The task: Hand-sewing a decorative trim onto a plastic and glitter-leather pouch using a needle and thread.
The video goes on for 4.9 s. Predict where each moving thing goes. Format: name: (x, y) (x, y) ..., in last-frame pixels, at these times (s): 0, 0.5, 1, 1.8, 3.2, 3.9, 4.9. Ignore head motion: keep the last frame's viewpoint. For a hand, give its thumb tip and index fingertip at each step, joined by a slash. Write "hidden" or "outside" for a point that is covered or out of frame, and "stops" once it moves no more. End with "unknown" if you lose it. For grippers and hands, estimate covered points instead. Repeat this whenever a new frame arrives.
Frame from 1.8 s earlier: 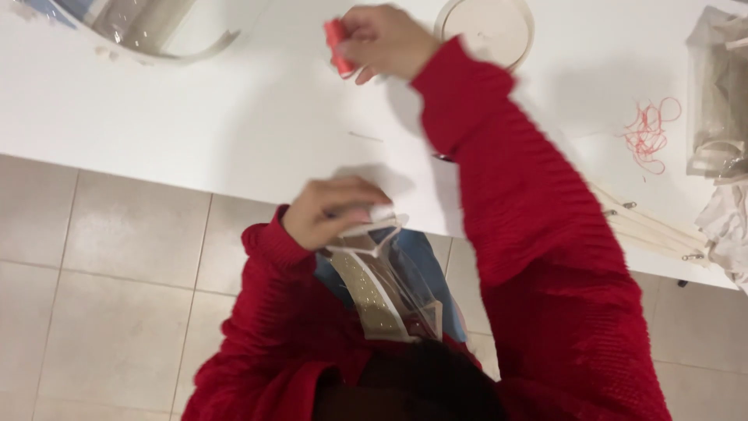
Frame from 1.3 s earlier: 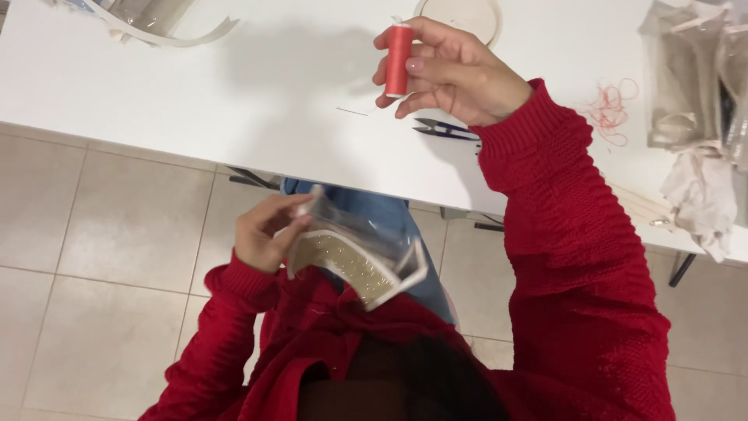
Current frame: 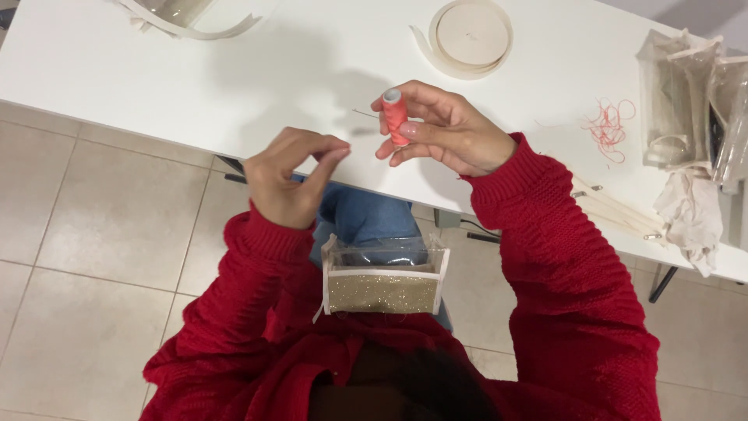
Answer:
red thread spool: (396, 117) (399, 99) (417, 51) (404, 55) (379, 88) stops
dark blue thread snips: (450, 133) (450, 133) (450, 133) (450, 133) (380, 87) (441, 114) (458, 128)
sewing needle: (365, 113) (365, 113) (365, 113) (365, 113) (365, 113) (382, 122) (387, 187)
length of red thread: hidden hidden hidden hidden hidden (266, 126) (282, 194)
left hand: (346, 149)/(342, 144) (79, 160)/(79, 161) (57, 170)/(11, 140) (193, 71)/(190, 100) (331, 91)/(328, 89) (372, 153)/(375, 128) (381, 240)/(373, 236)
right hand: (407, 124)/(381, 102) (409, 103)/(398, 88) (425, 55)/(418, 39) (413, 53)/(415, 42) (383, 111)/(396, 96) (435, 133)/(452, 124) (391, 232)/(399, 216)

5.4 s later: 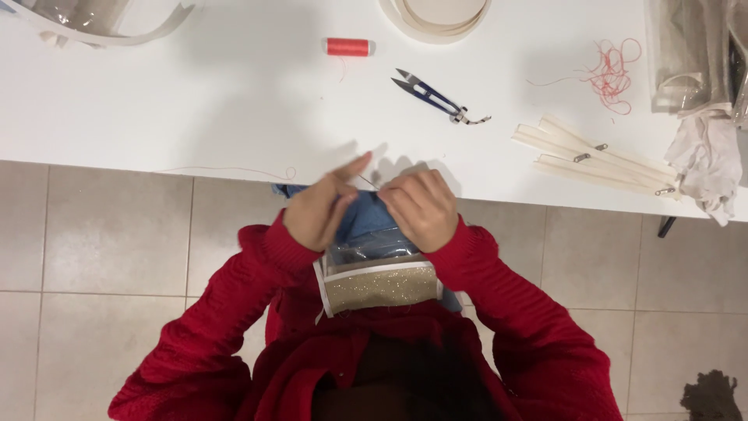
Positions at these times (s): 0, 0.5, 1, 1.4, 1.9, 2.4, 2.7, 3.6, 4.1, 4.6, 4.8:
sewing needle: (369, 182) (377, 201) (388, 227) (387, 251) hidden hidden hidden hidden hidden hidden (386, 268)
left hand: (352, 191)/(349, 193) (364, 216)/(367, 227) (354, 229)/(356, 223) (366, 255)/(365, 245) (375, 266)/(374, 254) (378, 268)/(377, 259) (380, 267)/(377, 258) (382, 273)/(382, 266) (384, 278)/(382, 267) stops
right hand: (380, 189)/(383, 191) (358, 235)/(361, 238) (403, 239)/(400, 234) (394, 256)/(397, 258) (384, 278)/(394, 273) (388, 276)/(399, 272) (390, 277)/(400, 273) (390, 283)/(399, 277) stops

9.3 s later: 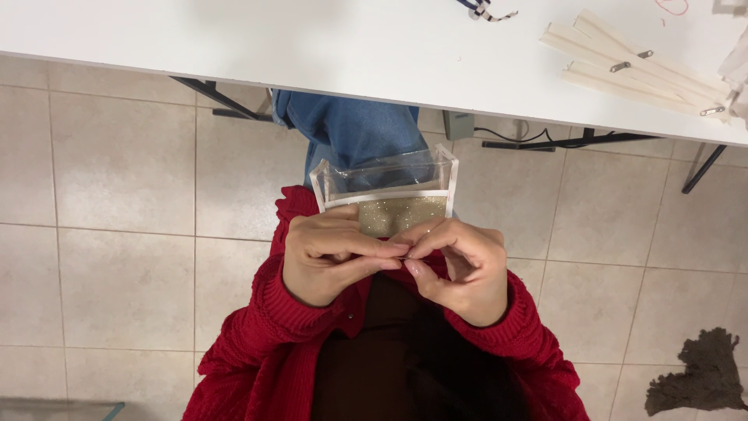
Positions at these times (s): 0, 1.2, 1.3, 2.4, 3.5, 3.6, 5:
sewing needle: hidden (526, 216) (559, 224) hidden hidden hidden (382, 209)
left hand: (397, 263)/(397, 254) (149, 137)/(140, 142) (105, 138)/(94, 148) (130, 144)/(121, 148) (385, 214)/(381, 177) (395, 206)/(396, 189) (364, 172)/(357, 183)
right hand: (401, 262)/(412, 259) (513, 219)/(522, 219) (551, 223)/(562, 224) (699, 213)/(672, 206) (407, 202)/(404, 218) (409, 201)/(406, 217) (384, 205)/(376, 221)

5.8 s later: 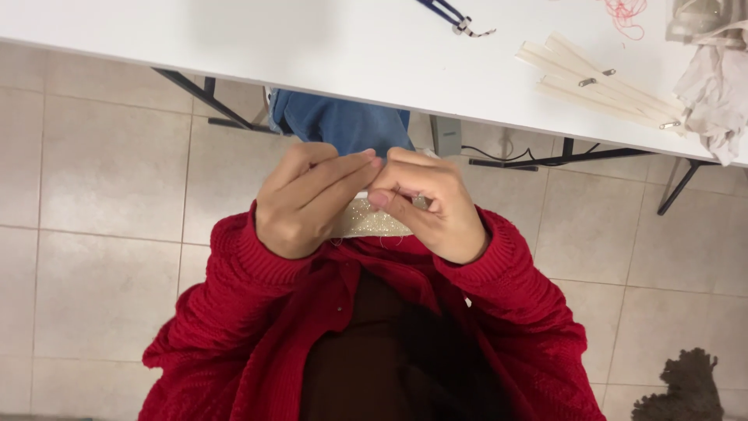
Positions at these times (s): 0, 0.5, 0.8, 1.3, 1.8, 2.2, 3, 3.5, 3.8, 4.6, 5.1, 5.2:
clear plastic and gold glitter pouch: (372, 208) (372, 208) (372, 208) (372, 208) (372, 208) (372, 208) (406, 201) (408, 247) (429, 249) (397, 195) (434, 332) (444, 336)
length of red thread: hidden hidden hidden (411, 299) (388, 262) (384, 255) (398, 262) (381, 265) (368, 268) hidden hidden hidden
left hand: (359, 166)/(376, 171) (373, 169)/(368, 192) (374, 195)/(361, 210) (392, 305)/(371, 320) (184, 230)/(173, 260) (278, 242)/(278, 230) (365, 200)/(369, 170) (386, 215)/(386, 215) (366, 160)/(356, 152) (329, 195)/(333, 175) (405, 272)/(427, 224) (410, 283)/(442, 232)
right hand: (371, 194)/(368, 209) (371, 201)/(378, 219) (407, 208)/(418, 228) (436, 298)/(441, 311) (686, 306)/(670, 305) (589, 243)/(575, 234) (452, 190)/(452, 204) (477, 211)/(468, 194) (505, 237)/(514, 226) (383, 230)/(392, 223) (485, 252)/(488, 248) (485, 254)/(483, 251)

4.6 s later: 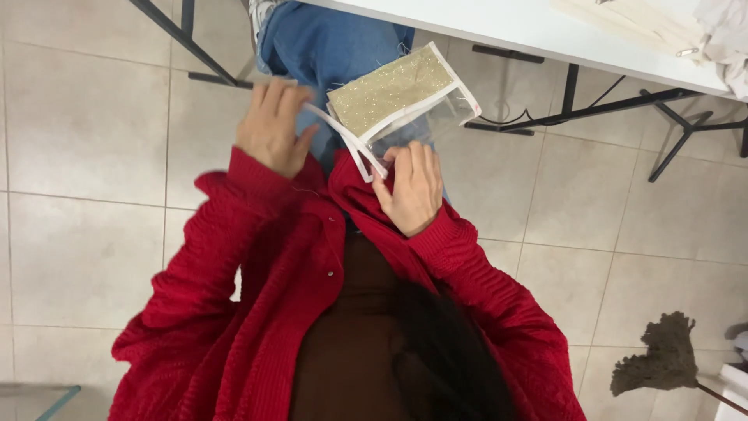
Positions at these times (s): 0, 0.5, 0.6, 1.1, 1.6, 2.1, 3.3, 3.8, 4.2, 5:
clear plastic and gold glitter pouch: (395, 111) (433, 191) (438, 198) (402, 187) (397, 190) (400, 188) (401, 180) (402, 179) (408, 183) (415, 175)
left hand: (320, 135)/(325, 110) (403, 193)/(429, 130) (409, 203)/(446, 135) (395, 134)/(405, 125) (392, 144)/(396, 142) (384, 149)/(389, 144) (390, 167)/(392, 159) (393, 166)/(392, 155) (401, 161)/(404, 153) (411, 159)/(412, 152)
right hand: (378, 170)/(387, 161) (489, 178)/(493, 172) (488, 181)/(487, 177) (436, 144)/(433, 142) (425, 147)/(423, 148) (461, 104)/(443, 111) (437, 135)/(427, 134) (437, 137)/(435, 137) (439, 143)/(425, 144) (431, 174)/(439, 153)

